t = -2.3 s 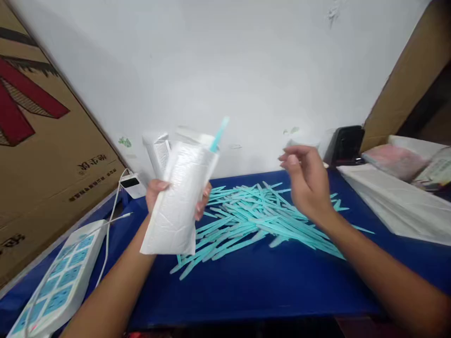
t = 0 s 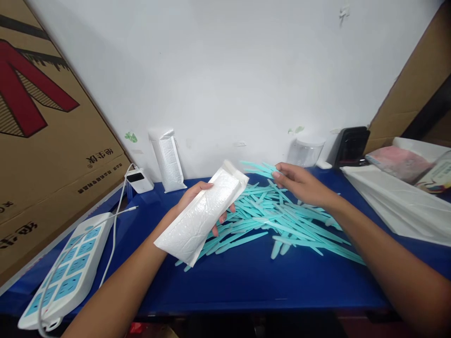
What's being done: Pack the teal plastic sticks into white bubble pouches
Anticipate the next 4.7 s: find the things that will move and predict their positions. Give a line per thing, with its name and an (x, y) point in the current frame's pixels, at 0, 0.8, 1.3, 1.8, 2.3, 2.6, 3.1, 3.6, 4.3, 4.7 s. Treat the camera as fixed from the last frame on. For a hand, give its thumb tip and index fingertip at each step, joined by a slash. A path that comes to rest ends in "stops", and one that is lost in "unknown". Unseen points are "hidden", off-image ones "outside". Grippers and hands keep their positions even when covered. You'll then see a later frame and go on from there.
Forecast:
white bubble pouch: (203, 213) (209, 230) (208, 218) (160, 184) (195, 208) (195, 209) (197, 211) (197, 211) (198, 218) (201, 228)
bunch of teal plastic sticks: (262, 170) (258, 200) (255, 184) hidden hidden hidden hidden hidden hidden hidden
bunch of teal plastic sticks: hidden hidden hidden hidden hidden hidden hidden (261, 192) (260, 183) (262, 205)
left hand: (212, 185)/(236, 195) (229, 200)/(247, 226) (216, 192)/(243, 206) (138, 163)/(184, 148) (199, 181)/(228, 187) (200, 182)/(230, 188) (203, 183)/(230, 189) (205, 184)/(230, 190) (213, 188)/(235, 204) (222, 200)/(238, 231)
right hand: (273, 173)/(280, 184) (261, 196)/(260, 200) (297, 166)/(281, 165) (276, 187)/(280, 186) (267, 193)/(266, 191) (266, 191)/(265, 192) (268, 190)/(271, 195) (261, 193)/(266, 195) (272, 189)/(265, 188) (269, 211)/(269, 215)

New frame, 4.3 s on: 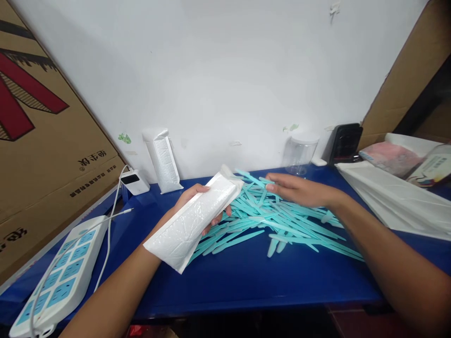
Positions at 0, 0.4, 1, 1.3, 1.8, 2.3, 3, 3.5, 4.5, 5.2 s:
white bubble pouch: (195, 219) (197, 228) (205, 235) (206, 236) (163, 189) (153, 182) (179, 180) (172, 179) (199, 209) (205, 220)
bunch of teal plastic sticks: (256, 182) (258, 204) (256, 206) (257, 204) (175, 129) hidden hidden hidden hidden hidden
bunch of teal plastic sticks: hidden hidden hidden hidden hidden hidden hidden (259, 193) (267, 163) (251, 179)
teal plastic stick: hidden hidden hidden hidden hidden hidden hidden hidden (292, 151) (270, 169)
left hand: (209, 188)/(231, 203) (218, 199)/(235, 230) (227, 203)/(243, 240) (227, 202)/(244, 239) (150, 168)/(180, 151) (136, 164)/(157, 148) (180, 175)/(194, 167) (165, 168)/(192, 159) (203, 186)/(228, 201) (213, 193)/(233, 215)
right hand: (267, 188)/(261, 187) (264, 210)/(265, 213) (259, 204)/(245, 209) (260, 205)/(239, 204) (279, 162)/(272, 164) (266, 176)/(260, 178) (266, 231)/(264, 211) (259, 200)/(270, 205) (285, 153)/(290, 165) (263, 170)/(258, 181)

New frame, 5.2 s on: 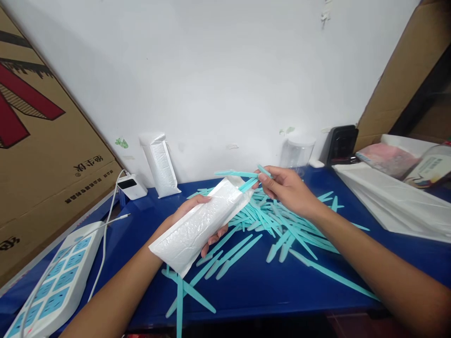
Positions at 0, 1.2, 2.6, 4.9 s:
white bubble pouch: (201, 225) (202, 223) (135, 172) (161, 147)
teal plastic stick: (265, 173) (285, 167) (272, 171) hidden
left hand: (210, 197)/(229, 220) (209, 194)/(232, 214) (148, 167)/(137, 159) (181, 222)/(179, 226)
right hand: (258, 174)/(254, 185) (268, 171)/(268, 175) (259, 170)/(255, 178) (368, 187)/(380, 186)

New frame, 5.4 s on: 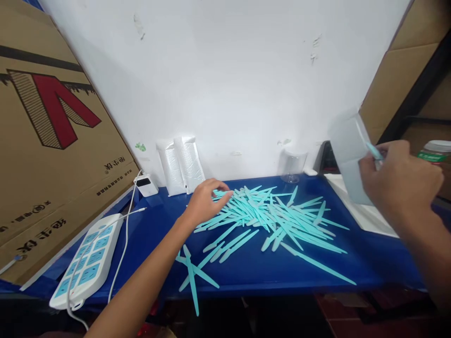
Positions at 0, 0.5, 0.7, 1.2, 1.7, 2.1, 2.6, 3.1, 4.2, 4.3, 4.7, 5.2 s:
white bubble pouch: (354, 158) (247, 182) (216, 176) (188, 178) (193, 180) (190, 178) (192, 180) (197, 185) (209, 212) (211, 213) (215, 217) (213, 206)
teal plastic stick: (375, 153) (284, 195) (276, 219) hidden hidden hidden hidden hidden hidden hidden hidden hidden
bunch of teal plastic sticks: hidden hidden hidden (190, 264) (193, 258) (206, 231) (228, 208) (248, 178) (258, 191) (256, 193) (256, 189) (257, 183)
left hand: (235, 192)/(232, 190) (279, 195)/(259, 160) (227, 178)/(236, 169) (184, 169)/(208, 171) (189, 172)/(209, 169) (185, 169)/(207, 169) (187, 170)/(206, 167) (195, 174)/(215, 178) (213, 198)/(232, 217) (216, 199)/(233, 220) (228, 200)/(240, 221) (211, 193)/(234, 203)
right hand: (361, 157)/(380, 153) (263, 199)/(255, 195) (253, 222)/(254, 231) (191, 279)/(203, 258) (201, 271)/(208, 254) (217, 240)/(214, 230) (235, 215)/(238, 216) (251, 180)/(252, 191) (260, 191)/(267, 194) (262, 192)/(262, 195) (258, 196)/(237, 176) (263, 179)/(266, 150)

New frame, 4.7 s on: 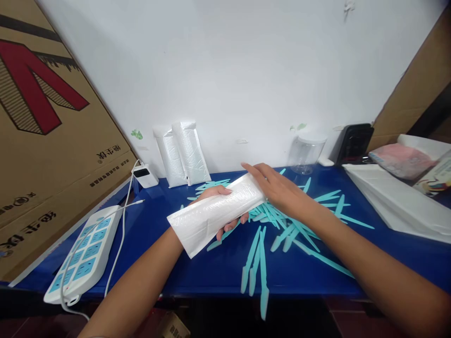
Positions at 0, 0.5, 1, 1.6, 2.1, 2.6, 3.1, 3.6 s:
white bubble pouch: (217, 213) (215, 201) (186, 178) (204, 188) (204, 188) (202, 188) (206, 204) (216, 215)
bunch of teal plastic sticks: (255, 265) (255, 265) (255, 265) (253, 261) (234, 252) (245, 200) (262, 183) hidden
left hand: (232, 193)/(246, 217) (213, 186)/(239, 198) (178, 164)/(207, 165) (204, 173)/(230, 178) (204, 173)/(229, 174) (203, 174)/(227, 175) (211, 190)/(241, 200) (228, 202)/(252, 218)
right hand: (267, 189)/(243, 166) (274, 170)/(280, 133) (266, 208)/(253, 199) (254, 268)/(258, 256) (247, 257)/(256, 252) (258, 205)/(253, 206) (268, 188)/(268, 191) (257, 187)/(257, 196)

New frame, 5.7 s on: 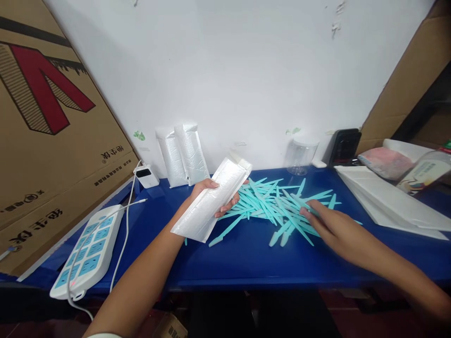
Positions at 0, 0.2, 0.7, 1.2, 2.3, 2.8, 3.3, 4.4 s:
white bubble pouch: (212, 198) (212, 198) (212, 199) (212, 199) (213, 199) (213, 200) (213, 200) (219, 213)
bunch of teal plastic sticks: hidden (292, 210) (297, 199) (298, 208) (306, 225) (310, 233) (300, 182) (263, 184)
left hand: (216, 185)/(246, 184) (216, 186)/(246, 185) (217, 187)/(246, 185) (217, 187)/(246, 185) (218, 188)/(246, 186) (218, 188)/(247, 187) (219, 189)/(248, 189) (233, 203)/(255, 216)

